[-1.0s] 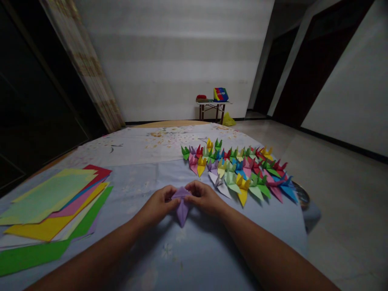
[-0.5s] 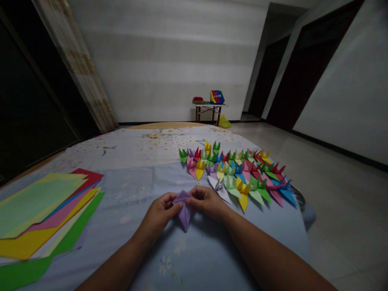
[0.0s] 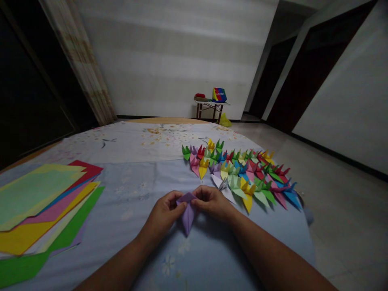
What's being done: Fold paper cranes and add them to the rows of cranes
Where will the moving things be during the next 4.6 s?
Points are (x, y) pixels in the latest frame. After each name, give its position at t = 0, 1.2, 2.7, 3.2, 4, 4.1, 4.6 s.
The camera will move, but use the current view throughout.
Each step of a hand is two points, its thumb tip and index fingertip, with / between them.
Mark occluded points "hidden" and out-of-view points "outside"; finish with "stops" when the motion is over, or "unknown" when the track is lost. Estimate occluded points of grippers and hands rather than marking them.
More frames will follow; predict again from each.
right hand: (191, 203)/(194, 201) (193, 201)/(192, 200) (194, 195)/(194, 200) (193, 198)/(192, 198) stops

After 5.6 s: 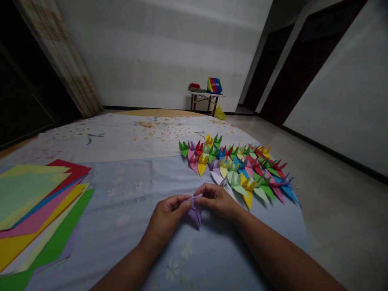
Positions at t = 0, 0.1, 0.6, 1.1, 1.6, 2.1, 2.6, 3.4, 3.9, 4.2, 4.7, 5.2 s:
purple origami paper: (195, 213) (195, 213) (196, 216) (195, 216) (192, 213) (190, 209) (186, 209) (189, 207) (188, 206) (184, 204) (182, 201) (185, 202)
left hand: (194, 203)/(195, 199) (193, 203)/(195, 199) (195, 204)/(196, 204) (195, 202)/(193, 208) (189, 199)/(189, 202) (185, 195)/(186, 200) (182, 193)/(185, 196) (185, 207)/(190, 190) (187, 199)/(186, 192) (180, 192)/(183, 190) (178, 192)/(179, 184) (180, 194)/(185, 191)
right hand: (197, 203)/(196, 198) (196, 203)/(196, 199) (197, 202)/(197, 201) (193, 204)/(193, 202) (195, 200)/(194, 201) (197, 195)/(193, 199) (193, 205)/(189, 191) (199, 192)/(199, 190) (197, 202)/(193, 192) (198, 202)/(192, 195) (196, 206)/(189, 202) (196, 205)/(194, 204)

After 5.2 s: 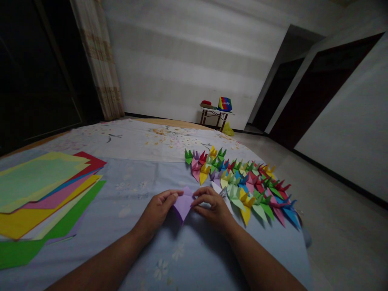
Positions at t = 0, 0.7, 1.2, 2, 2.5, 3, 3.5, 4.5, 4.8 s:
purple origami paper: (184, 204) (187, 206) (188, 209) (188, 215) (186, 208) (188, 210) (185, 206) (184, 209) (185, 212)
left hand: (180, 194)/(185, 193) (183, 196)/(187, 195) (185, 203)/(188, 199) (187, 206)/(188, 200) (188, 198)/(187, 196) (188, 203)/(191, 196) (186, 199)/(187, 194) (194, 208)/(192, 200) (193, 210)/(193, 198)
right hand: (193, 208)/(191, 207) (197, 199)/(198, 206) (198, 198)/(199, 201) (193, 204)/(190, 203) (196, 200)/(194, 201) (196, 202)/(195, 203) (195, 201)/(197, 200) (192, 204)/(193, 200) (191, 204)/(194, 202)

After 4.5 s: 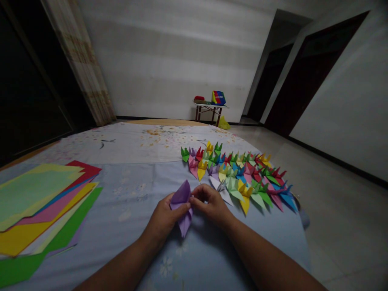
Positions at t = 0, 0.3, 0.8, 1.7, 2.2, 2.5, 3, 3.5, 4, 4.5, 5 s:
purple origami paper: (183, 206) (185, 209) (187, 210) (179, 203) (176, 201) (176, 201) (176, 203) (182, 207) (182, 208) (184, 210) (188, 214)
left hand: (192, 204)/(191, 197) (193, 207)/(192, 195) (196, 214)/(195, 197) (185, 197)/(182, 192) (185, 200)/(179, 193) (185, 199)/(179, 194) (184, 195)/(180, 193) (190, 201)/(188, 193) (191, 207)/(188, 195) (191, 211)/(190, 197) (196, 219)/(195, 203)
right hand: (191, 201)/(192, 196) (190, 201)/(192, 198) (195, 197)/(196, 198) (191, 199)/(191, 193) (190, 206)/(186, 200) (189, 204)/(186, 200) (188, 203)/(187, 201) (190, 198)/(192, 200) (191, 199)/(192, 200) (190, 197)/(192, 199) (194, 194)/(194, 197)

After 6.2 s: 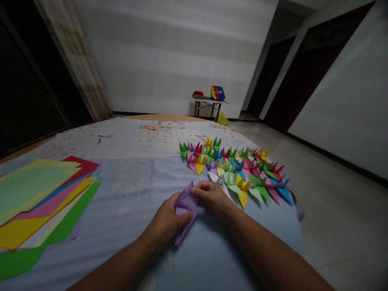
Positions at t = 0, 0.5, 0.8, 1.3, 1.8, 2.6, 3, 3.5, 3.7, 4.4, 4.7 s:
purple origami paper: (186, 209) (186, 209) (187, 209) (187, 210) (187, 209) (188, 192) (191, 191) (188, 192) (187, 191) (179, 201) (179, 201)
left hand: (194, 214)/(194, 196) (192, 216)/(193, 196) (192, 217)/(194, 198) (194, 215)/(193, 197) (193, 210)/(193, 198) (177, 187)/(187, 188) (183, 188)/(192, 192) (178, 185)/(183, 187) (185, 192)/(184, 191) (179, 191)/(176, 197) (180, 193)/(174, 200)
right hand: (191, 190)/(193, 194) (192, 191)/(195, 192) (193, 190)/(195, 190) (194, 190)/(197, 190) (197, 183)/(197, 189) (192, 188)/(197, 189) (192, 189)/(196, 188) (195, 187)/(197, 187) (195, 188)/(196, 188) (190, 196)/(190, 195) (190, 196)/(190, 195)

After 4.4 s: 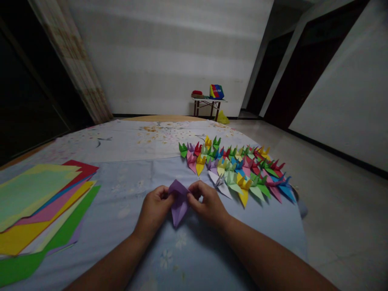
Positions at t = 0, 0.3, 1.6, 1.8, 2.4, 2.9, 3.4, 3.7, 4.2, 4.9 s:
purple origami paper: (178, 202) (179, 202) (185, 193) (187, 194) (185, 201) (185, 209) (187, 211) (187, 211) (187, 211) (190, 209)
left hand: (179, 192)/(175, 198) (179, 193)/(174, 201) (176, 187)/(183, 190) (181, 189)/(188, 193) (185, 195)/(184, 203) (180, 204)/(178, 201) (186, 211)/(185, 210) (187, 213)/(186, 213) (186, 217)/(187, 206) (185, 218)/(187, 206)
right hand: (190, 197)/(189, 195) (189, 197)/(189, 196) (191, 188)/(194, 188) (191, 188)/(194, 188) (187, 195)/(191, 192) (189, 204)/(186, 195) (189, 204)/(190, 202) (192, 204)/(190, 203) (188, 200)/(184, 195) (188, 189)/(188, 188)

